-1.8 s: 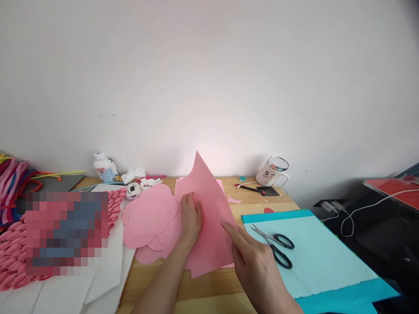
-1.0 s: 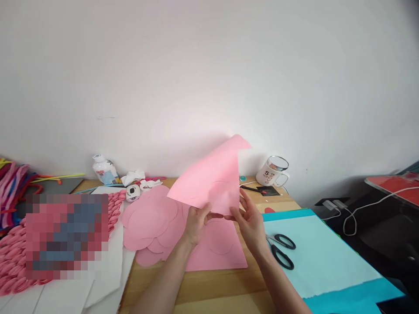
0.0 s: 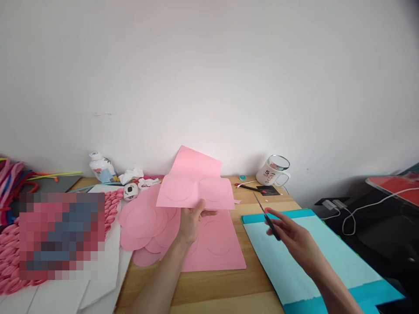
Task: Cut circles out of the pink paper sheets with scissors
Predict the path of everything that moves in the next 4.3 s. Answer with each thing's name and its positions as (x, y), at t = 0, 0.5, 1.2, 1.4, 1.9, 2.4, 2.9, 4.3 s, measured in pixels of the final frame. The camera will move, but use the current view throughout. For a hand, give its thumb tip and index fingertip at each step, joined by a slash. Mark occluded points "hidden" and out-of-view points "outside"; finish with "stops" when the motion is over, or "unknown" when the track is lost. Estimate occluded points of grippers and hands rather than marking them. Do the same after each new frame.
pink paper sheet with traced circles: (196, 181) (207, 192) (204, 159) (194, 164) (188, 187) (184, 191) (186, 193) (186, 194)
black-handled scissors: (267, 218) (255, 181) (245, 170) (237, 179) (216, 221) (212, 213) (214, 213) (219, 210)
left hand: (207, 200)/(202, 191) (217, 212)/(219, 215) (209, 200)/(210, 199) (205, 197)/(206, 196) (200, 194)/(197, 193) (195, 193)/(195, 193) (204, 199)/(199, 199) (205, 203)/(203, 206)
right hand: (272, 224)/(266, 212) (241, 175)/(245, 177) (233, 171)/(239, 166) (228, 177)/(229, 175) (202, 226)/(208, 221) (199, 219)/(202, 215) (200, 221)/(203, 214) (206, 214)/(207, 213)

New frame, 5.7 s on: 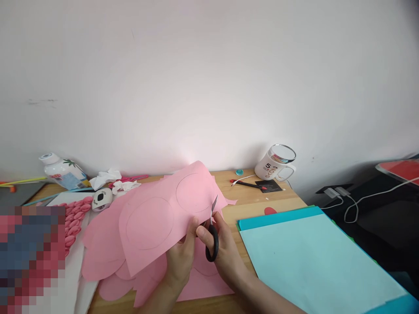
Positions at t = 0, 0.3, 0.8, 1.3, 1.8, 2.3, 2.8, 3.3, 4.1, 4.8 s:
left hand: (199, 222)/(192, 213) (196, 221)/(197, 221) (197, 223)/(196, 216) (198, 223)/(197, 224) (199, 223)/(202, 233) (199, 223)/(202, 238) (200, 222)/(201, 238) (196, 219)/(199, 242) (198, 222)/(194, 213) (198, 222)/(199, 222)
right hand: (194, 227)/(202, 224) (198, 223)/(205, 228) (197, 223)/(206, 218) (198, 222)/(207, 224) (197, 223)/(210, 228) (196, 222)/(210, 229) (198, 220)/(209, 230) (194, 227)/(204, 235) (195, 227)/(200, 222) (195, 228)/(200, 222)

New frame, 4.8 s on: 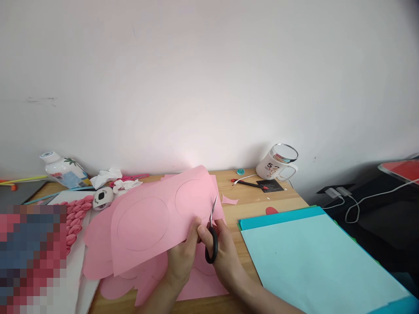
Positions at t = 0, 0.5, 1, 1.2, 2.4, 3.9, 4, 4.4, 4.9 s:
pink paper sheet with traced circles: (165, 214) (164, 213) (163, 213) (161, 213) (162, 212) hidden (158, 208) stops
left hand: (199, 221)/(200, 221) (199, 220)/(201, 236) (198, 219)/(198, 245) (197, 219)/(197, 245) (198, 220)/(191, 212) unknown
right hand: (196, 227)/(201, 222) (196, 227)/(199, 223) (196, 226)/(201, 229) (196, 227)/(203, 234) (194, 228)/(207, 228) (191, 231)/(202, 218) (191, 231)/(204, 214) stops

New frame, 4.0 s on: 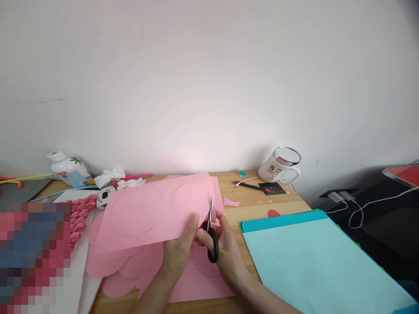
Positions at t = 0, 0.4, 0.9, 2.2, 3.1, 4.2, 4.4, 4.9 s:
pink paper sheet with traced circles: (161, 208) (162, 207) (162, 206) (164, 202) (165, 202) (174, 192) (176, 190) (174, 199)
black-handled scissors: (210, 227) (212, 225) (211, 225) (209, 227) (211, 226) (208, 231) (207, 235) (207, 230)
left hand: (196, 217)/(190, 214) (197, 217)/(196, 232) (198, 217)/(197, 232) (197, 215)/(192, 212) (197, 216)/(196, 220) unknown

